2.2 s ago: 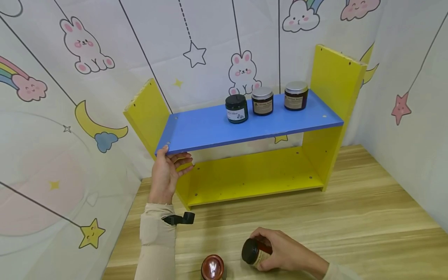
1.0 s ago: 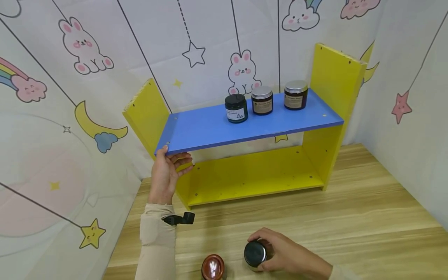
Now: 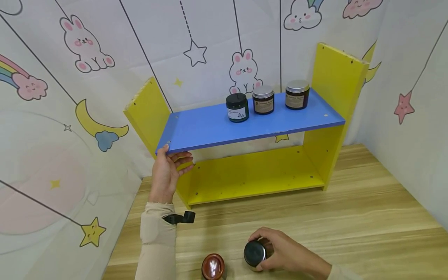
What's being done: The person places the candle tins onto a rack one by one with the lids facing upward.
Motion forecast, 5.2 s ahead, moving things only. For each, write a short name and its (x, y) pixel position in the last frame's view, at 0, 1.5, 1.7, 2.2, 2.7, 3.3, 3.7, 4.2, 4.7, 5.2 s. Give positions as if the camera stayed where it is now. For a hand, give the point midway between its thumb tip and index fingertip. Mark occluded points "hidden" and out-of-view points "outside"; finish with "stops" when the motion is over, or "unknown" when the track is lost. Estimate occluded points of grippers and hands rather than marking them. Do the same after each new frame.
amber candle jar with black lid: (255, 254) (257, 246) (256, 244) (254, 234) (252, 220) (248, 202) (246, 192) (246, 177) (246, 159) (245, 144)
right hand: (249, 252) (248, 241) (247, 238) (247, 228) (245, 213) (241, 196) (239, 187) (239, 170) (240, 151) (238, 137)

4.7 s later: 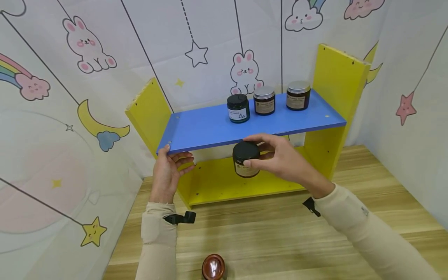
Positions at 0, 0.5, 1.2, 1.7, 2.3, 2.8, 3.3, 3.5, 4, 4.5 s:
amber candle jar with black lid: (246, 159) (246, 144) (241, 133) (241, 131) (239, 128) (236, 124) (228, 125) (224, 124) (216, 123) (211, 119)
right hand: (241, 151) (239, 137) (234, 126) (233, 123) (233, 120) (228, 118) (219, 118) (216, 118) (207, 117) (201, 111)

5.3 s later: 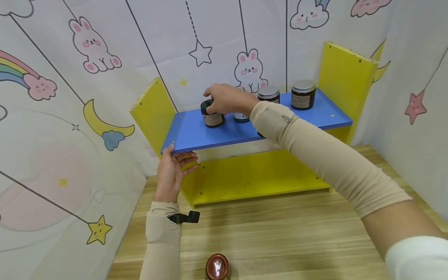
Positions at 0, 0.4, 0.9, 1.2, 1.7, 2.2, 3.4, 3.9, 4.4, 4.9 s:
right hand: (202, 104) (207, 99) (221, 119) (228, 145) (234, 181) (239, 199) (235, 223) (228, 234) (223, 244) (216, 252)

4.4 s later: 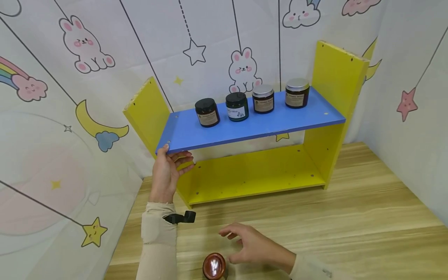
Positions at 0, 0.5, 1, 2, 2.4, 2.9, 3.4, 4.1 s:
amber candle jar with black lid: (214, 266) (214, 266) (214, 266) (216, 266) (220, 262) (225, 260) (231, 257) (235, 256)
right hand: (219, 243) (212, 251) (209, 259) (205, 267) (211, 262) (217, 259) (228, 253) (232, 254)

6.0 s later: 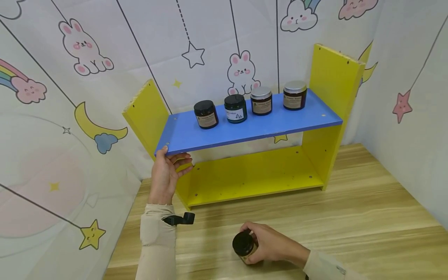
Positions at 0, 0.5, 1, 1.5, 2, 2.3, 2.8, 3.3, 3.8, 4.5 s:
amber candle jar with black lid: (246, 247) (247, 247) (247, 249) (249, 249) (250, 248) (250, 248) (250, 246) (250, 238) (251, 229) (249, 214)
right hand: (238, 245) (238, 248) (242, 244) (243, 244) (243, 244) (243, 242) (242, 239) (243, 230) (243, 222) (241, 208)

